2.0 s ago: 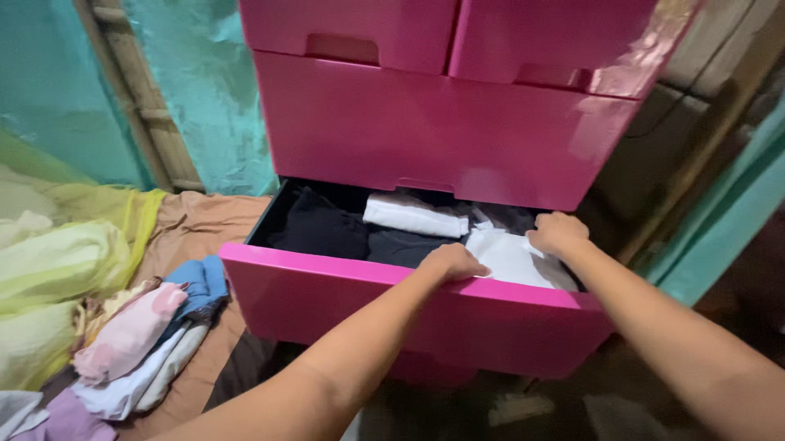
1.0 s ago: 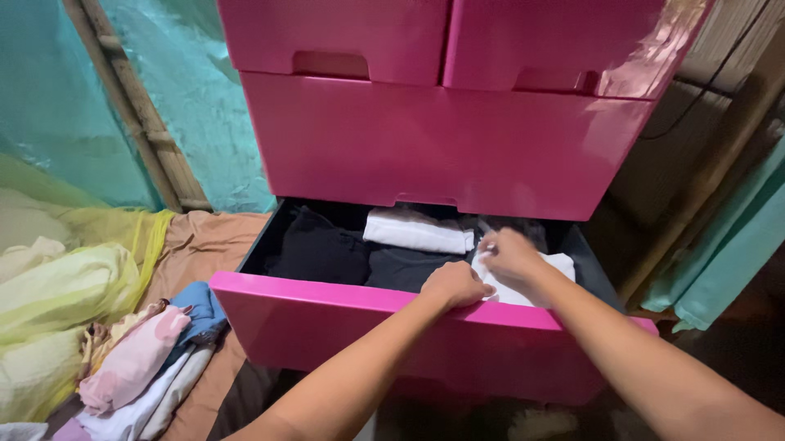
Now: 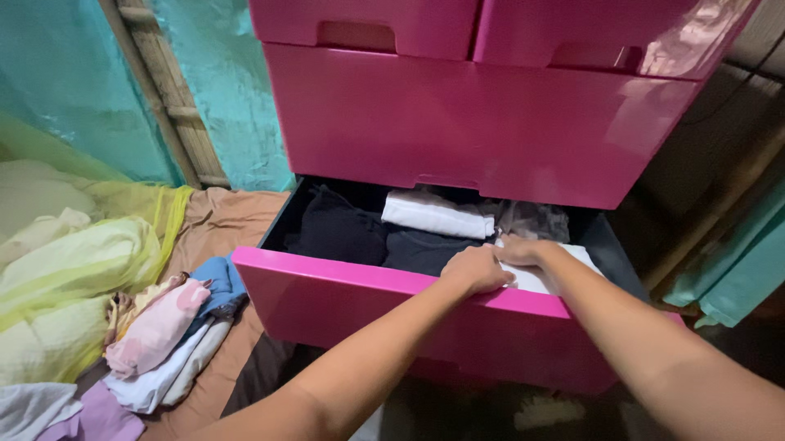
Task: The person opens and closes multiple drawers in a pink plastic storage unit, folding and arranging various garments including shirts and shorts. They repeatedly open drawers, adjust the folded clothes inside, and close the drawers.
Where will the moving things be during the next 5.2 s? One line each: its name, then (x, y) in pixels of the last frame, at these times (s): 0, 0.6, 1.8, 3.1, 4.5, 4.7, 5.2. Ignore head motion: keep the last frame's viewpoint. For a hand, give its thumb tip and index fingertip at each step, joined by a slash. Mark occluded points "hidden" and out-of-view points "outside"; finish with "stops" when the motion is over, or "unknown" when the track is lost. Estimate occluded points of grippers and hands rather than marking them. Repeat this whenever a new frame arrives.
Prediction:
dark gray folded shirt: (423, 252) (423, 252) (440, 253) (442, 252) (443, 245) stops
black folded garment: (337, 230) (337, 230) (337, 230) (337, 230) (357, 236) stops
left hand: (511, 283)/(498, 269) (405, 207)/(394, 206) (417, 211)/(409, 201) (398, 270)/(401, 265) (375, 246)/(349, 211) (365, 232)/(332, 199) (382, 247)/(345, 200)
right hand: (485, 246)/(501, 235) (476, 259)/(485, 258) (455, 244)/(472, 217) (480, 308)/(467, 297) (473, 274)/(479, 258) (502, 286)/(514, 257) (537, 276)/(561, 244)

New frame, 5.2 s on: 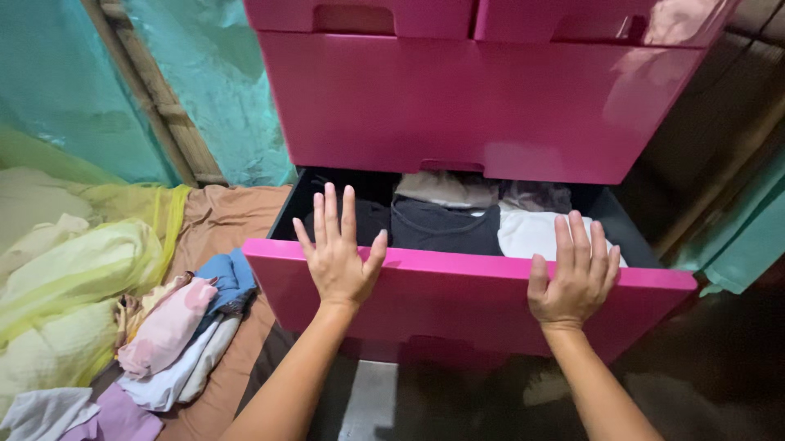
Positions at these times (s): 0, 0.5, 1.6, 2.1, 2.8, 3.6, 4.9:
pink plastic drawer: (460, 304) (457, 299) (456, 258) (457, 256) (458, 197) (455, 172) (455, 172)
pink plastic drawer: hidden hidden (432, 324) (432, 324) (432, 324) (452, 259) (463, 275)
left hand: (383, 231)/(344, 187) (382, 225)/(349, 179) (398, 190)/(366, 145) (408, 216)/(309, 175) (412, 171)/(322, 131) (394, 243)/(400, 277) (408, 272)/(438, 293)
right hand: (537, 252)/(560, 219) (540, 247)/(560, 213) (525, 207)/(547, 171) (540, 232)/(638, 228) (536, 179)/(624, 168) (501, 253)/(481, 288) (506, 282)/(470, 311)

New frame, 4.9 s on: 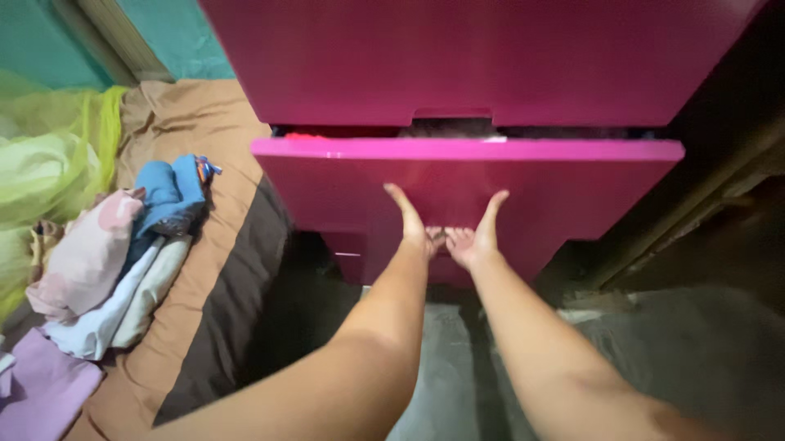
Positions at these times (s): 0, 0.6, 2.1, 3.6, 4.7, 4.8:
pink plastic drawer: (454, 194) (430, 259) (409, 281) (425, 286) stops
left hand: (387, 191)/(426, 214) (358, 263)/(398, 267) (352, 280)/(384, 299) (433, 263)/(406, 214) stops
right hand: (506, 201)/(463, 233) (492, 273)/(444, 286) (399, 284)/(448, 259) (452, 173)/(460, 169) (451, 176)/(479, 156) (453, 166)/(483, 157)

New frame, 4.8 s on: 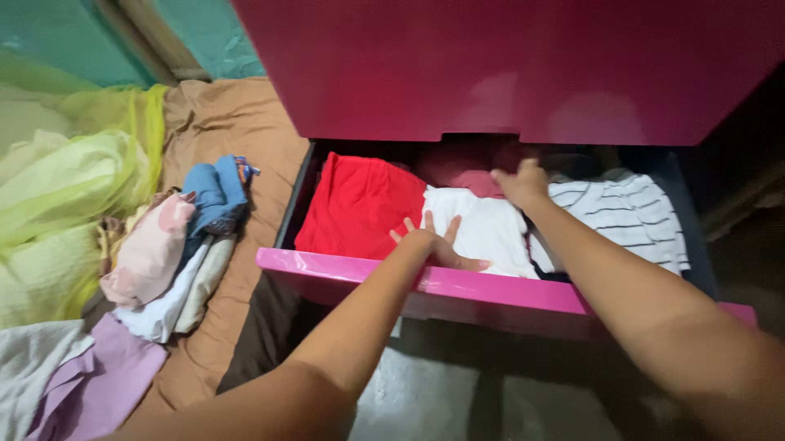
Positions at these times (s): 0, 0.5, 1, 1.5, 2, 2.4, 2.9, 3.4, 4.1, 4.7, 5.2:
yellow garment with gray trim: hidden hidden hidden hidden (590, 156) (568, 167) (554, 195) (548, 199) (484, 209) (469, 216) (467, 217)
left hand: (486, 270)/(453, 219) (485, 271)/(453, 220) (487, 270)/(454, 217) (487, 271)/(454, 218) (488, 270)/(454, 216) (490, 273)/(458, 224) (485, 194)/(467, 197) (524, 216)/(504, 220) (432, 201)/(445, 194) (403, 223)/(393, 206) (400, 227)/(392, 208)
right hand: (496, 172)/(526, 162) (531, 170)/(555, 175) (547, 166)/(565, 172) (569, 167)/(577, 175) (574, 173)/(599, 180) (548, 202)/(561, 177) (504, 256)/(529, 237) (555, 212)/(568, 192) (546, 218)/(538, 222) (509, 181)/(515, 168) (553, 158)/(584, 160)

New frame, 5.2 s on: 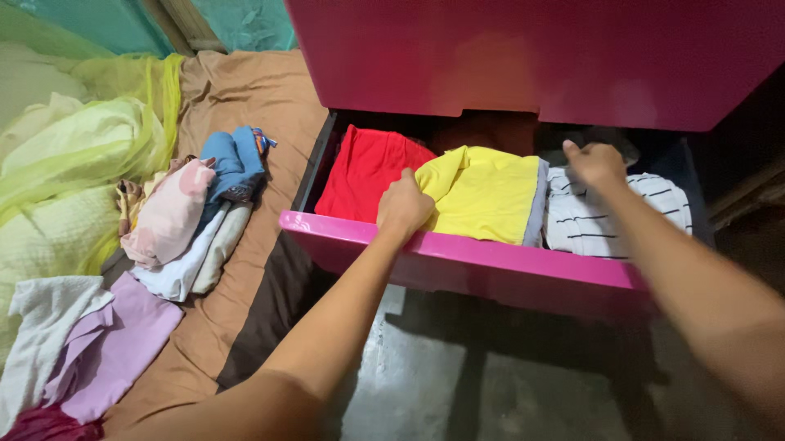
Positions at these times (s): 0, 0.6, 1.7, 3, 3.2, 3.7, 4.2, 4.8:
yellow garment with gray trim: (482, 194) (491, 187) (514, 182) (485, 182) (480, 190) (539, 160) (539, 140) (526, 129)
left hand: (418, 199)/(409, 182) (435, 191)/(420, 135) (451, 195)/(454, 179) (444, 173)/(418, 169) (464, 166)/(464, 177) (484, 157)/(495, 156) (483, 143)/(478, 132) (470, 132)/(466, 138)
right hand: (567, 142)/(596, 145) (506, 181)/(513, 152) (576, 205)/(571, 193) (489, 205)/(496, 169) (488, 209)/(493, 172) (583, 164)/(565, 157) (577, 147)/(573, 146) (586, 140)/(580, 137)

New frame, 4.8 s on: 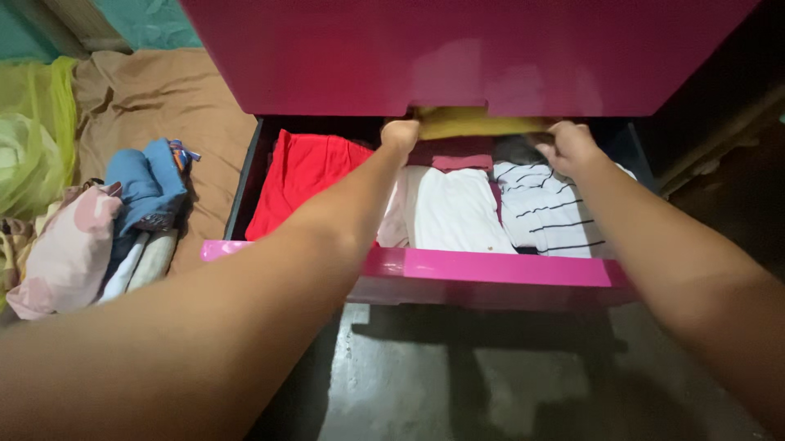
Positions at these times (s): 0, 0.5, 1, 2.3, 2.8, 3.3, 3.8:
yellow garment with gray trim: (478, 125) (487, 144) stops
red folded shorts: (307, 178) (307, 178) (307, 178) (344, 194) (354, 197) (335, 194) (348, 199)
left hand: (423, 129)/(420, 135) (426, 198)/(408, 213) (425, 199)/(420, 208) (336, 173)/(294, 166) (341, 153)/(310, 169) (324, 172)/(295, 138) (381, 214)/(353, 153)
right hand: (542, 130)/(536, 127) (477, 222)/(513, 241) (467, 222)/(498, 223) (367, 209)/(376, 207) (391, 195)/(397, 215) (356, 222)/(361, 184) (397, 211)/(417, 162)

